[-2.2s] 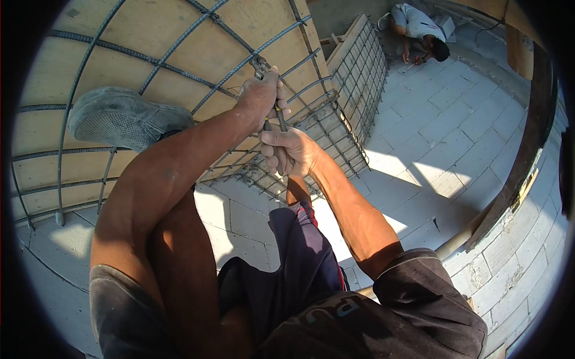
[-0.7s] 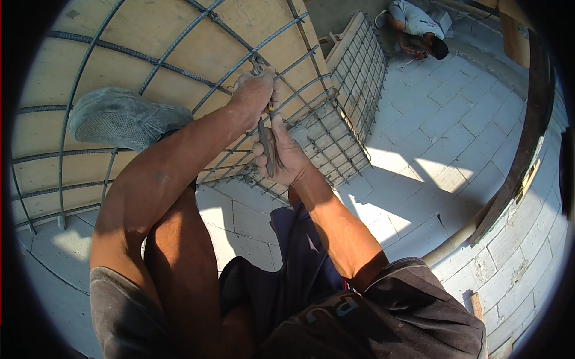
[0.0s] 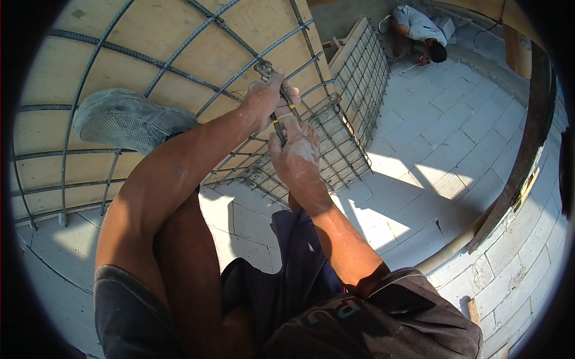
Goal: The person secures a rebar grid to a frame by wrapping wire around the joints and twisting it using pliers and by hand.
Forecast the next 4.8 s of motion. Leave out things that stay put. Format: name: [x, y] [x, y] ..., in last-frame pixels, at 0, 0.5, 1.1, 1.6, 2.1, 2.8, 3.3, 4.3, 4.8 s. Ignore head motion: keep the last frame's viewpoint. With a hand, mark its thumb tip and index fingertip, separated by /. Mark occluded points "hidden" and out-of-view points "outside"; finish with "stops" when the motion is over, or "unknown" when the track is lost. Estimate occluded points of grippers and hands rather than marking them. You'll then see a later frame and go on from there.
steel pincer pliers with yellow-banded handles: [281, 109] [280, 113] [272, 113] [277, 113] [266, 115] [278, 127] [321, 121] [340, 144] [350, 134]
left hand: [281, 70]/[288, 85] [277, 74]/[279, 91] [276, 77]/[268, 96] [279, 80]/[282, 91] [278, 79]/[279, 96] [282, 96]/[272, 106] [303, 117]/[308, 133] [322, 143]/[313, 150] [325, 149]/[317, 152]
right hand: [277, 136]/[284, 123] [274, 129]/[287, 130] [279, 121]/[264, 136] [275, 136]/[283, 135] [274, 127]/[254, 140] [279, 136]/[263, 140] [290, 133]/[291, 126] [314, 157]/[316, 151] [335, 165]/[332, 154]

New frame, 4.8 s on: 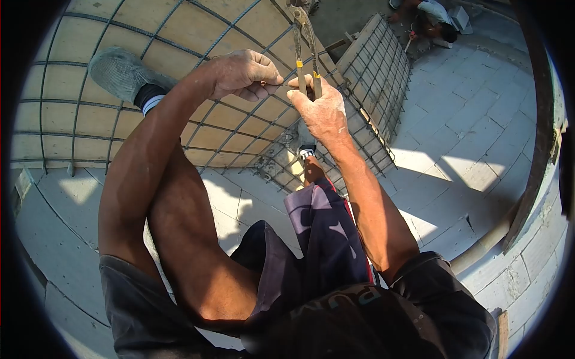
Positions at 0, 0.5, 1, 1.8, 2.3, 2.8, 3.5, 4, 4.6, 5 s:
steel pincer pliers with yellow-banded handles: [306, 61] [302, 134] [303, 125] [302, 68] [309, 36] [299, 35] stops
thin tie wire: [282, 84] [280, 163] [286, 153] [271, 87] [282, 48] [269, 46] [266, 48] stops
left hand: [280, 79]/[275, 85] [267, 167]/[262, 167] [279, 150]/[274, 147] [254, 86]/[247, 74] [257, 74]/[249, 64] [257, 61]/[245, 47] [257, 59]/[250, 48] [254, 59]/[249, 49] [254, 60]/[249, 53] [257, 56]/[250, 47]
right hand: [293, 95]/[294, 88] [285, 168]/[286, 159] [294, 156]/[297, 146] [285, 89]/[287, 90] [298, 48]/[303, 51] [282, 47]/[284, 50] [277, 49]/[279, 54] [279, 45]/[279, 49] stops

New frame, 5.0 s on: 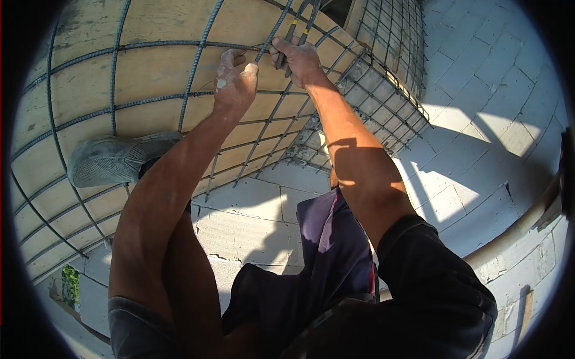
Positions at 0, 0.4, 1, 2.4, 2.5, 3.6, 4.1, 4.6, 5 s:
steel pincer pliers with yellow-banded handles: [302, 22] [302, 23] [301, 26] [290, 44] [287, 41] [290, 39] [292, 44] [307, 100] [298, 92]
left hand: [253, 65]/[240, 54] [250, 61]/[239, 52] [245, 58]/[239, 57] [261, 32]/[257, 48] [255, 30]/[253, 47] [257, 53]/[254, 52] [258, 48]/[259, 55] [260, 49]/[260, 59] [263, 54]/[256, 62]
right hand: [275, 40]/[275, 44] [275, 40]/[274, 46] [273, 42]/[273, 49] [259, 60]/[257, 68] [259, 60]/[259, 71] [265, 53]/[262, 67] [277, 53]/[272, 63] [311, 125]/[312, 99] [305, 123]/[305, 88]

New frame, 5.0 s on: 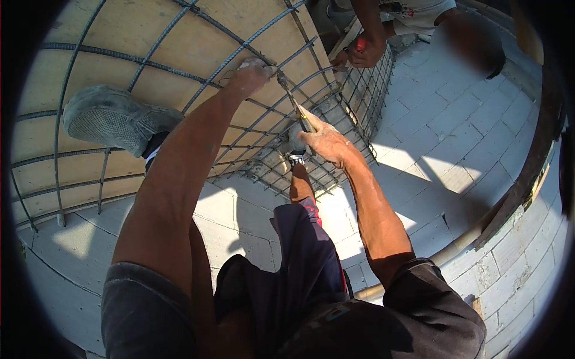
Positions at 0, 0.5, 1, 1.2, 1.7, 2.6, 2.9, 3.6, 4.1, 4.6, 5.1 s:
steel pincer pliers with yellow-banded handles: [300, 111] [303, 100] [302, 102] [302, 104] [300, 108] [302, 96] [300, 104] [274, 116] [293, 111] [295, 111] [280, 116]
left hand: [277, 72]/[266, 76] [273, 69]/[267, 71] [278, 71]/[265, 77] [275, 67]/[262, 77] [275, 69]/[262, 79] [273, 68]/[259, 77] [271, 76]/[264, 71] [262, 81]/[259, 73] [262, 83]/[260, 77] [260, 82]/[261, 77] [255, 99]/[254, 89]
right hand: [302, 137]/[304, 109] [308, 128]/[309, 104] [307, 124]/[309, 107] [308, 124]/[308, 110] [294, 130]/[304, 134] [309, 109]/[326, 119] [316, 110]/[297, 125] [278, 123]/[265, 133] [290, 123]/[306, 117] [302, 117]/[302, 127] [292, 120]/[275, 133]

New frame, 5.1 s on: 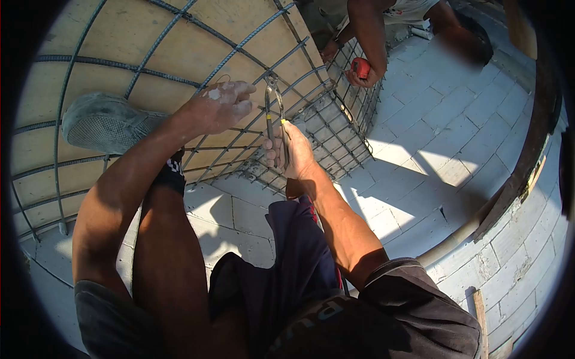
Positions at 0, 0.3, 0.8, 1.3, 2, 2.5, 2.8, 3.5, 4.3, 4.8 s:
steel pincer pliers with yellow-banded handles: [275, 117] [286, 113] [289, 109] [294, 109] [284, 114] [294, 107] [270, 118] [266, 145] [276, 114] [278, 123]
left hand: [249, 101]/[248, 92] [125, 87]/[126, 67] [92, 88]/[87, 79] [90, 81]/[83, 81] [92, 79]/[83, 82] [93, 81]/[84, 84] [90, 83]/[83, 83] [92, 78]/[84, 81] stops
right hand: [286, 121]/[270, 134] [278, 136]/[294, 122] [290, 129]/[299, 115] [297, 116]/[305, 123] [287, 128]/[282, 137] [296, 121]/[309, 121] [276, 131]/[269, 140] [270, 159]/[274, 161] [273, 130]/[271, 136] [271, 139]/[267, 147]

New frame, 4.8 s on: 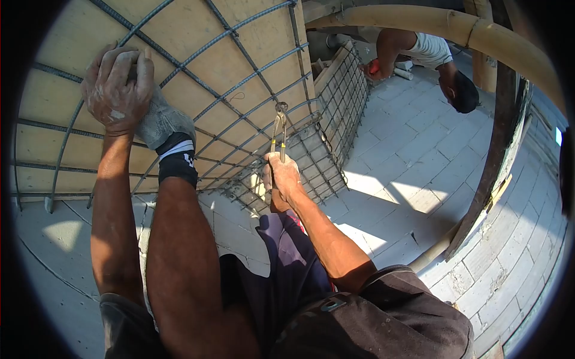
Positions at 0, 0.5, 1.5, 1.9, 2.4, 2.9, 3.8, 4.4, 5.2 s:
steel pincer pliers with yellow-banded handles: [279, 141] [333, 214] [399, 236] [474, 176] [490, 128] [473, 166] [379, 279] [368, 295] [394, 315]
thin tie wire: hidden hidden hidden hidden [513, 128] [496, 161] [385, 281] [360, 283] [378, 308]
left hand: [143, 53]/[135, 56] [139, 55]/[128, 62] outside/[444, 337] [353, 289]/[343, 262] [308, 328]/[319, 310] [321, 312]/[324, 291] [411, 279]/[393, 267] [365, 253]/[367, 253] [370, 286]/[383, 281]
right hand: [272, 153]/[267, 160] [327, 226]/[324, 233] [398, 233]/[391, 229] [493, 162]/[486, 166] [505, 118]/[502, 124] [489, 155]/[487, 154] [370, 287]/[380, 278] [367, 305]/[361, 292] [387, 328]/[378, 321]

